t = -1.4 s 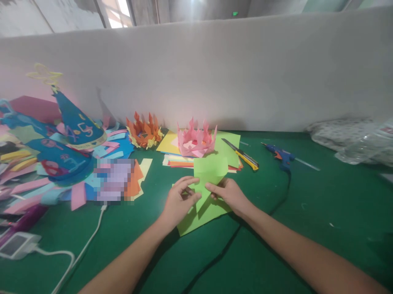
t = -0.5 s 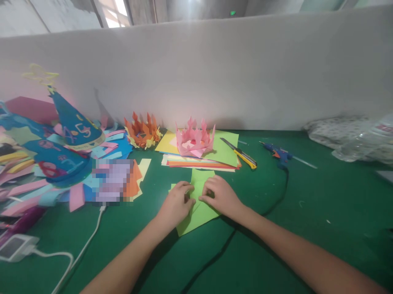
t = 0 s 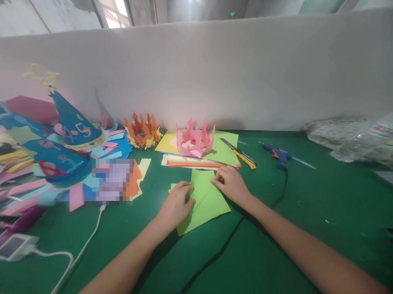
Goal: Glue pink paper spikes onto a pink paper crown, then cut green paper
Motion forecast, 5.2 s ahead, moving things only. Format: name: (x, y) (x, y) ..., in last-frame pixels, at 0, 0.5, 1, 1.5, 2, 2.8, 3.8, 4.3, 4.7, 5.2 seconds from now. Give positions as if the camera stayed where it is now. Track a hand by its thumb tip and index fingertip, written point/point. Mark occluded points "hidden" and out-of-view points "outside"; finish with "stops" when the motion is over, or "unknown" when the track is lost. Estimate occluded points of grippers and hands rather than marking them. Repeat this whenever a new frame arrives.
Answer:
folded green paper sheet: (201, 185) (201, 182) (205, 183) (205, 184) (205, 184) (204, 182) (205, 199) (198, 192) (201, 191) (201, 191)
left hand: (193, 199)/(196, 190) (192, 199)/(197, 190) (191, 200)/(199, 194) (188, 200)/(201, 194) (187, 200)/(198, 194) (191, 192)/(193, 188) (189, 195)/(201, 190) (195, 182)/(197, 188) (200, 190)/(199, 188) (200, 191)/(201, 188)
right hand: (213, 179)/(219, 183) (195, 205)/(203, 207) (194, 210)/(198, 213) (191, 212)/(193, 217) (191, 214)/(194, 218) (220, 179)/(221, 173) (220, 201)/(213, 199) (211, 188)/(216, 190) stops

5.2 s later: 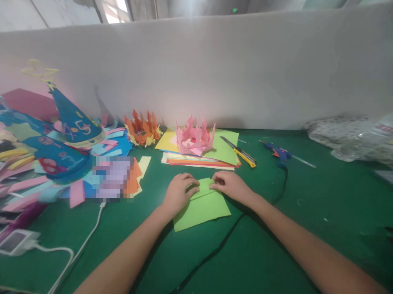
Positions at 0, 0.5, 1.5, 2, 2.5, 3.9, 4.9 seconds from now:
right hand: (209, 186)/(216, 186) (213, 186)/(214, 180) (227, 193)/(213, 191) (227, 193)/(213, 192) (216, 198)/(203, 198) (228, 194)/(208, 192) (226, 195)/(208, 194)

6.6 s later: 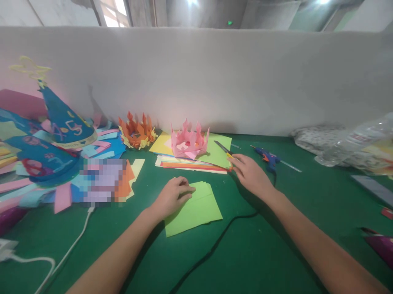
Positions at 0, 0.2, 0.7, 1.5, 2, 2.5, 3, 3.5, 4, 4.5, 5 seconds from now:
yellow utility knife: (232, 158) (232, 157) (240, 163) (225, 187) (223, 187) (223, 187) (223, 188) (224, 189) (227, 190) (224, 192) (222, 192)
left hand: (191, 195)/(196, 190) (194, 198)/(195, 183) (194, 201)/(197, 181) (173, 178)/(170, 169) (143, 166)/(131, 158) (193, 196)/(195, 194) (189, 191)/(194, 192) (188, 192)/(193, 192) (186, 192)/(194, 191) (182, 191)/(195, 190) (176, 194)/(195, 191)
right hand: (236, 166)/(226, 159) (235, 160)/(231, 152) (248, 167)/(243, 157) (230, 189)/(216, 182) (225, 189)/(215, 182) (221, 188)/(211, 186) (224, 190)/(212, 187) (224, 191)/(212, 190) (227, 192)/(217, 192) (225, 194)/(211, 193) (223, 195)/(210, 194)

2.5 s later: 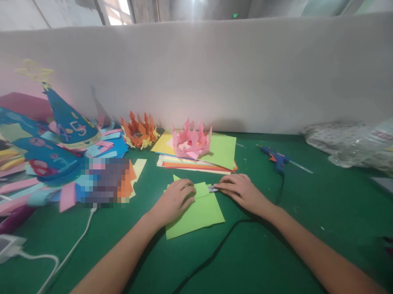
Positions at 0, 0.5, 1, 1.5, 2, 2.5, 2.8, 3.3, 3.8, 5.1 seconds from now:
yellow utility knife: (226, 189) (226, 190) (228, 191) (230, 192) (228, 194) (225, 195) (224, 197) (219, 198) (214, 198) (210, 199)
left hand: (195, 198)/(197, 195) (191, 192)/(196, 193) (190, 194)/(195, 193) (188, 193)/(196, 192) (184, 192)/(197, 191) (178, 195)/(197, 192) stops
right hand: (224, 190)/(214, 187) (228, 191)/(215, 189) (228, 192)/(215, 191) (231, 194)/(220, 194) (228, 196)/(214, 194) (226, 197)/(213, 196) (225, 198)/(210, 197) (223, 200)/(209, 197) (218, 200)/(206, 198) (212, 202)/(200, 199)

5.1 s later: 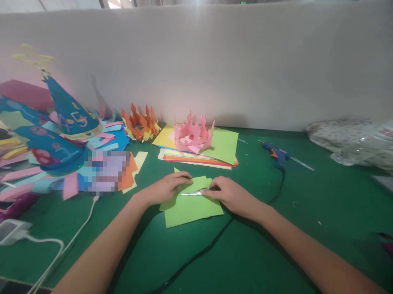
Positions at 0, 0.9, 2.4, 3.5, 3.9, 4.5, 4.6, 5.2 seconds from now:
folded green paper sheet: (195, 184) (194, 185) (188, 185) (218, 157) stops
yellow utility knife: (210, 192) (233, 174) (237, 177) stops
small green paper strip: hidden (193, 173) (159, 162) (153, 170) stops
green paper sheet: (193, 206) (193, 206) (193, 206) (193, 206) (195, 199) stops
left hand: (178, 187)/(196, 184) (187, 188)/(195, 173) (155, 171)/(162, 169) (189, 196)/(185, 179) (190, 196)/(189, 181) (178, 186)/(186, 188) (176, 186)/(186, 188) (183, 193)/(192, 196)
right hand: (212, 195)/(201, 192) (228, 179)/(221, 174) (210, 198)/(198, 193) (217, 191)/(209, 185) (212, 196)/(200, 182) (215, 190)/(209, 193) (213, 193)/(206, 195) (210, 203)/(199, 203)

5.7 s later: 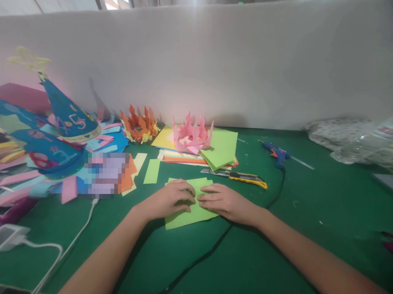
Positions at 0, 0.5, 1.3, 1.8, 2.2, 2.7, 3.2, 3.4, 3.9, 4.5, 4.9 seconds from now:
green paper sheet: (195, 203) (195, 204) (195, 204) (194, 204) (194, 204) (197, 202) (198, 201) (198, 193) (199, 199) stops
left hand: (193, 210)/(198, 206) (195, 211)/(199, 210) (192, 211)/(195, 209) (192, 210)/(194, 209) (193, 211)/(194, 209) (197, 207)/(196, 206) (196, 195)/(198, 192) (194, 182)/(190, 181) (196, 179)/(193, 173) (194, 180)/(193, 178) (195, 180)/(192, 181)
right hand: (209, 208)/(198, 207) (209, 208)/(198, 209) (209, 210)/(196, 209) (209, 210)/(195, 210) (210, 209)/(194, 210) (211, 202)/(199, 199) (213, 187)/(208, 169) (210, 184)/(204, 179) (202, 187)/(209, 196) (201, 185)/(201, 191) (202, 184)/(201, 190)

